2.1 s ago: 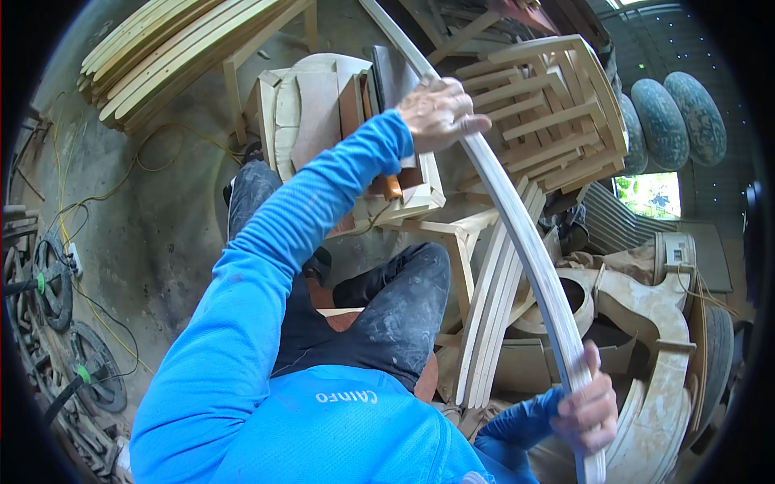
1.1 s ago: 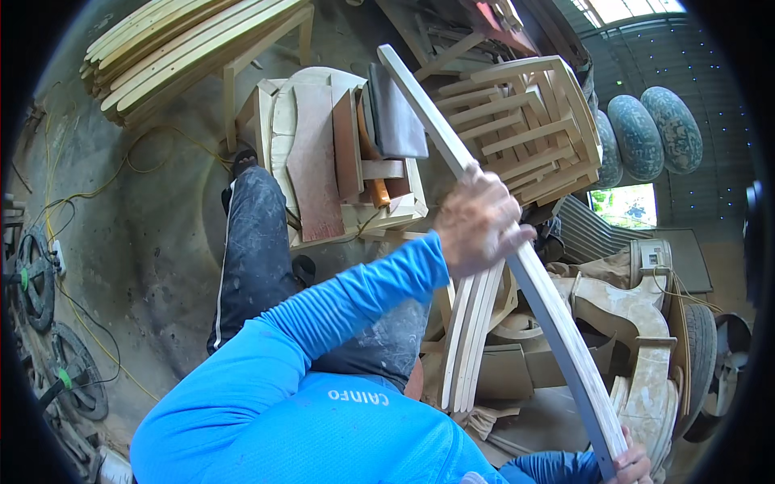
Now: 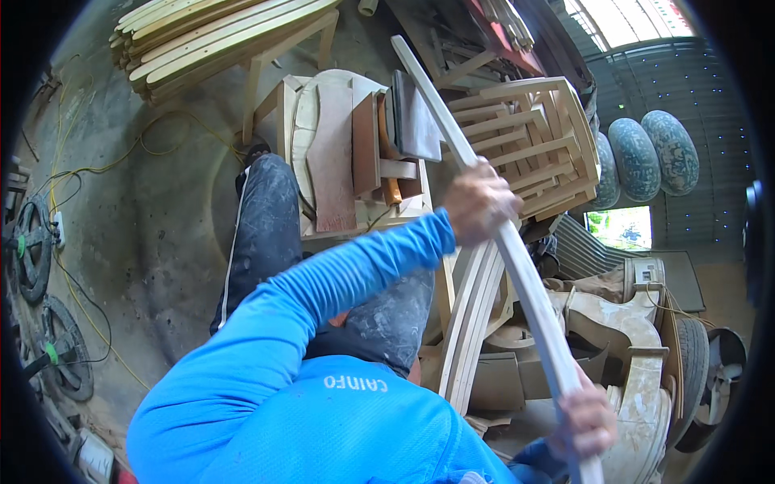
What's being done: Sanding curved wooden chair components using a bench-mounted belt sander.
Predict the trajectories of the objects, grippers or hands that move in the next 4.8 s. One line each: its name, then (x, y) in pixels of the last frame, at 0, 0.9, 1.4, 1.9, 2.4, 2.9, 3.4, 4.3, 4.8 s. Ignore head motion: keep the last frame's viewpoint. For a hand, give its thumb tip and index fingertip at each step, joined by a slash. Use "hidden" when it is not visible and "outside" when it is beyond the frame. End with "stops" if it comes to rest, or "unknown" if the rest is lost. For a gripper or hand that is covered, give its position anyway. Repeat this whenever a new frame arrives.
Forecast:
pale curved wooden slat: (509, 242) (488, 187) (445, 166) (419, 215) (429, 143) (427, 208) (440, 220) (451, 161) (459, 196)
left hand: (519, 215)/(510, 216) (488, 151)/(479, 152) (450, 139)/(443, 123) (473, 298)/(449, 273) (450, 109)/(448, 90) (471, 273)/(474, 244) (475, 241)/(443, 227) (426, 251)/(426, 247) (392, 234)/(394, 236)
right hand: (558, 444)/(570, 445) (575, 305)/(586, 299) (490, 271)/(497, 267) (474, 383)/(472, 376) (470, 240)/(463, 234) (495, 377)/(495, 369) (456, 366)/(450, 361) (437, 221)/(435, 220) (454, 303)/(445, 301)

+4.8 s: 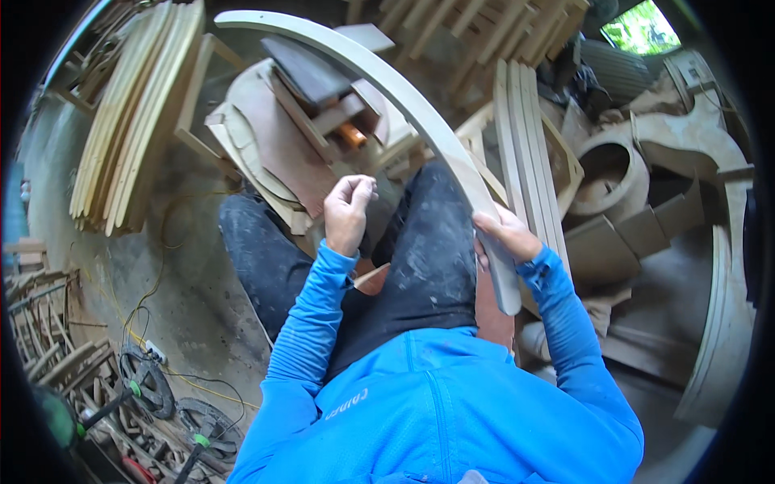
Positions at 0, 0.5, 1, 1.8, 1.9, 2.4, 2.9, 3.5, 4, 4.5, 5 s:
pale curved wooden slat: (406, 97) (453, 165) (451, 180) (446, 179) (446, 174) (398, 90) (279, 11) (466, 169) (536, 177) (524, 171) (521, 190)
left hand: (366, 183)/(372, 182) (432, 152)/(442, 146) (453, 159)/(425, 142) (420, 141)/(434, 149) (412, 132)/(434, 138) (393, 118)/(398, 116) (338, 147)/(344, 140) (354, 170)/(357, 164) (362, 193)/(363, 187) (366, 202)/(367, 196) (366, 206)/(367, 199)
right hand: (474, 214)/(471, 213) (530, 335)/(510, 338) (506, 326)/(489, 326) (490, 322)/(492, 315) (495, 324)/(498, 295) (479, 246)/(497, 198) (317, 56)/(340, 25) (502, 338)/(500, 311) (535, 294)/(548, 263) (529, 265)/(540, 243) (521, 257)/(534, 246)

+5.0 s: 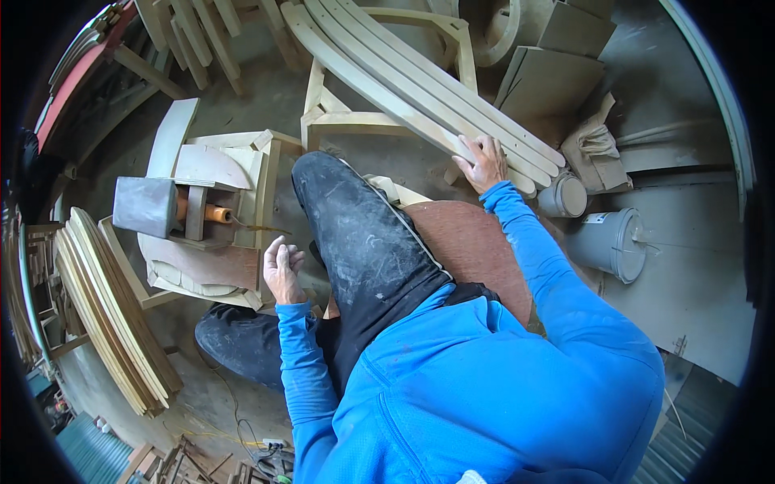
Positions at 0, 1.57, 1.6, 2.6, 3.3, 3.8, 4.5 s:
pale curved wooden slat: (394, 106) (396, 100) (392, 99) (355, 92) stops
yellowish curved wooden slat: (121, 302) (121, 302) (121, 302) (121, 302) (117, 286) (148, 237) (305, 236)
left hand: (280, 246)/(280, 238) (292, 236)/(291, 229) (292, 233)/(292, 227) (162, 361)/(155, 367) (157, 337)/(145, 333) (91, 277)/(103, 267) (178, 197)/(145, 204)
right hand: (458, 159)/(462, 138) (407, 122)/(412, 86) (409, 120)/(413, 84) (420, 102)/(421, 70) (421, 106)/(424, 71) (313, 239)/(267, 149) (478, 230)/(472, 211)

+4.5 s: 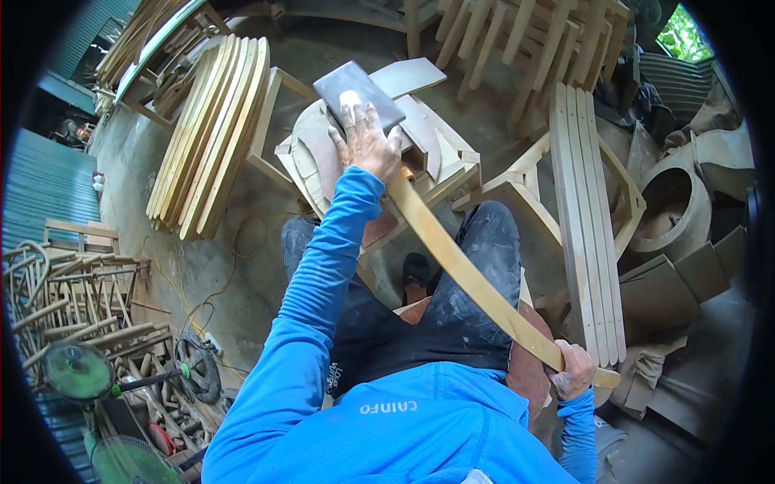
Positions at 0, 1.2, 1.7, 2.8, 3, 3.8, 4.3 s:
yellowish curved wooden slat: (446, 252) (440, 239) (440, 233) (419, 207) (413, 196) (393, 139) (394, 143)
left hand: (398, 131)/(365, 104) (372, 119)/(350, 92) (381, 122)/(360, 96) (389, 138)/(364, 107) (377, 120)/(357, 91) (372, 101)/(345, 78) (371, 99)/(347, 75)
right hand: (550, 356)/(561, 342) (550, 354)/(554, 316) (553, 354)/(556, 318) (510, 329)/(503, 288) (528, 344)/(527, 307) (445, 221)/(438, 173) (467, 257)/(471, 213)

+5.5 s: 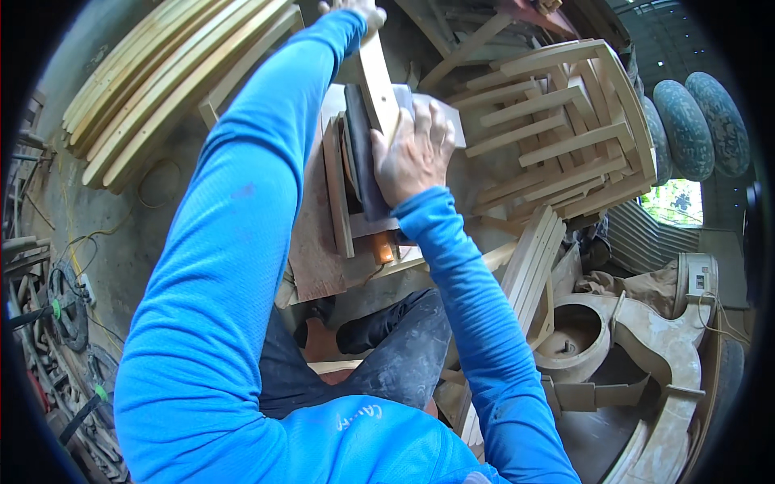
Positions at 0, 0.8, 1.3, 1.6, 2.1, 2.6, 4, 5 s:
yellowish curved wooden slat: (373, 60) (397, 293) (380, 327) (390, 281) (390, 302) (380, 278) (393, 256) (394, 169)
left hand: (375, 15)/outside (393, 147)/(381, 96) (381, 184)/(376, 131) (377, 82)/(371, 43) (385, 130)/(383, 86) (370, 114)/(367, 71) (392, 147)/(392, 102) (401, 107)/(396, 63)
right hand: (373, 136)/(405, 110) (439, 421)/(449, 399) (451, 455)/(458, 444) (458, 425)/(466, 406) (454, 434)/(461, 422) (447, 427)/(453, 411) (439, 419)/(455, 390) (412, 336)/(435, 307)

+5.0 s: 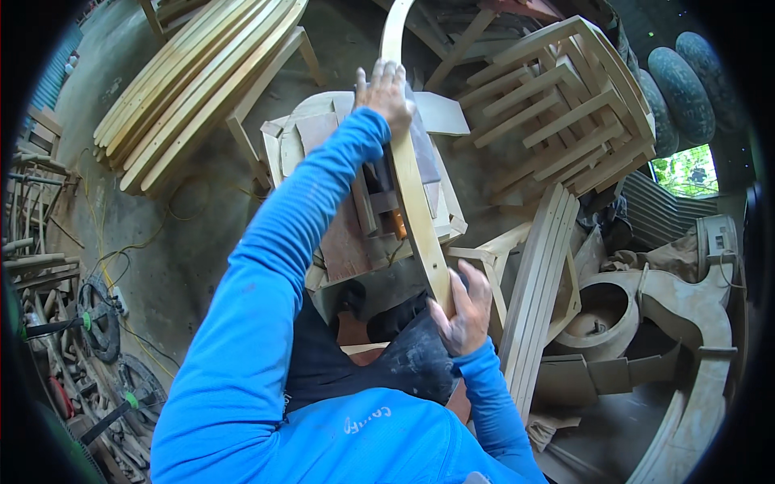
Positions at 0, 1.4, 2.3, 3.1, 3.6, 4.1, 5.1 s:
yellowish curved wooden slat: (403, 151) (376, 44) (603, 154) (439, 298) (427, 276) stops
left hand: (405, 102)/(396, 65) (397, 80)/(380, 48) (551, 226)/(564, 157) (441, 215)/(432, 161) (392, 118)/(379, 79) (390, 116)/(377, 77) (411, 158)/(401, 114)
right hand: (434, 303)/(453, 271) (395, 167)/(422, 139) (451, 369)/(493, 347) (493, 402)/(500, 394) (485, 381)/(494, 367) (486, 381)/(492, 367) (473, 414)/(481, 388)

